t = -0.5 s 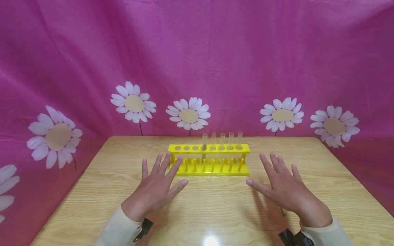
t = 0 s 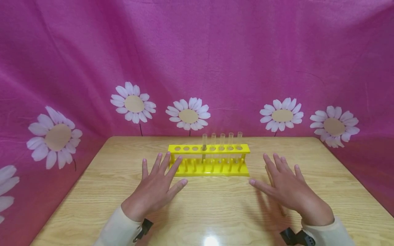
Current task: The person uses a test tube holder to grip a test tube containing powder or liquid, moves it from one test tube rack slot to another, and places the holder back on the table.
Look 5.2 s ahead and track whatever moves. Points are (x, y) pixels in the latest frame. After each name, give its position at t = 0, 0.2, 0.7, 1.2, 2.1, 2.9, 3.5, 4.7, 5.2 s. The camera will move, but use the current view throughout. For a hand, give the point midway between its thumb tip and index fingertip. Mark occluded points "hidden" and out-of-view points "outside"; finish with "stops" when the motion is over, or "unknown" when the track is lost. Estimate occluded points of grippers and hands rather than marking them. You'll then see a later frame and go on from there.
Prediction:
wooden test tube holder: hidden (272, 179) (272, 179) (272, 179) (273, 177) (271, 176) (275, 171) (263, 143) (236, 136)
right hand: (257, 165) (259, 167) (265, 168) unknown

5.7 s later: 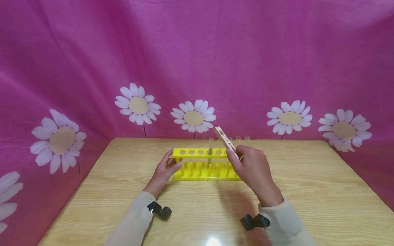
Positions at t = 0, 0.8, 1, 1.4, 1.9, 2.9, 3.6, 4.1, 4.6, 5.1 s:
wooden test tube holder: (227, 141) (221, 143) (219, 143) (217, 145) (216, 148) (216, 152) stops
right hand: (231, 154) (224, 155) (223, 155) (221, 157) (221, 160) stops

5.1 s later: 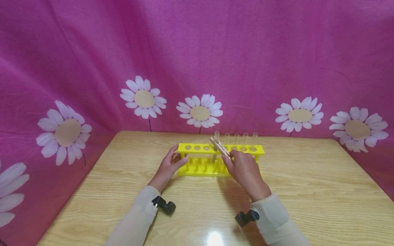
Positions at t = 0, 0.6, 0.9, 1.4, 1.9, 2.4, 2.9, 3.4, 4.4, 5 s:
wooden test tube holder: (221, 148) (221, 149) (222, 148) (222, 146) (225, 141) (226, 138) (225, 136) (222, 138) (216, 145) (214, 148)
glass test tube with dark powder: (215, 146) (215, 146) (216, 145) (216, 143) (218, 138) (219, 134) (219, 132) (213, 134) (209, 141) (208, 145)
right hand: (226, 157) (226, 158) (226, 159) (227, 157) (229, 154) (231, 151) (230, 150) (226, 151) (220, 157) (219, 159)

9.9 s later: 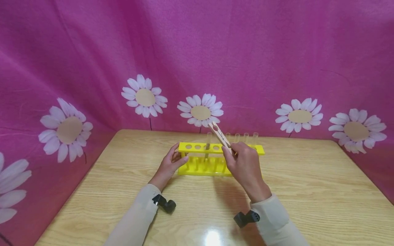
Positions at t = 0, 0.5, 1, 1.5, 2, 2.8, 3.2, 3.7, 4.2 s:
wooden test tube holder: (221, 137) (228, 134) (251, 134) (276, 145) (283, 153) (286, 171) (282, 177) stops
right hand: (226, 150) (233, 149) (254, 144) (277, 152) (286, 161) (288, 181) (285, 186) (282, 187) (281, 186)

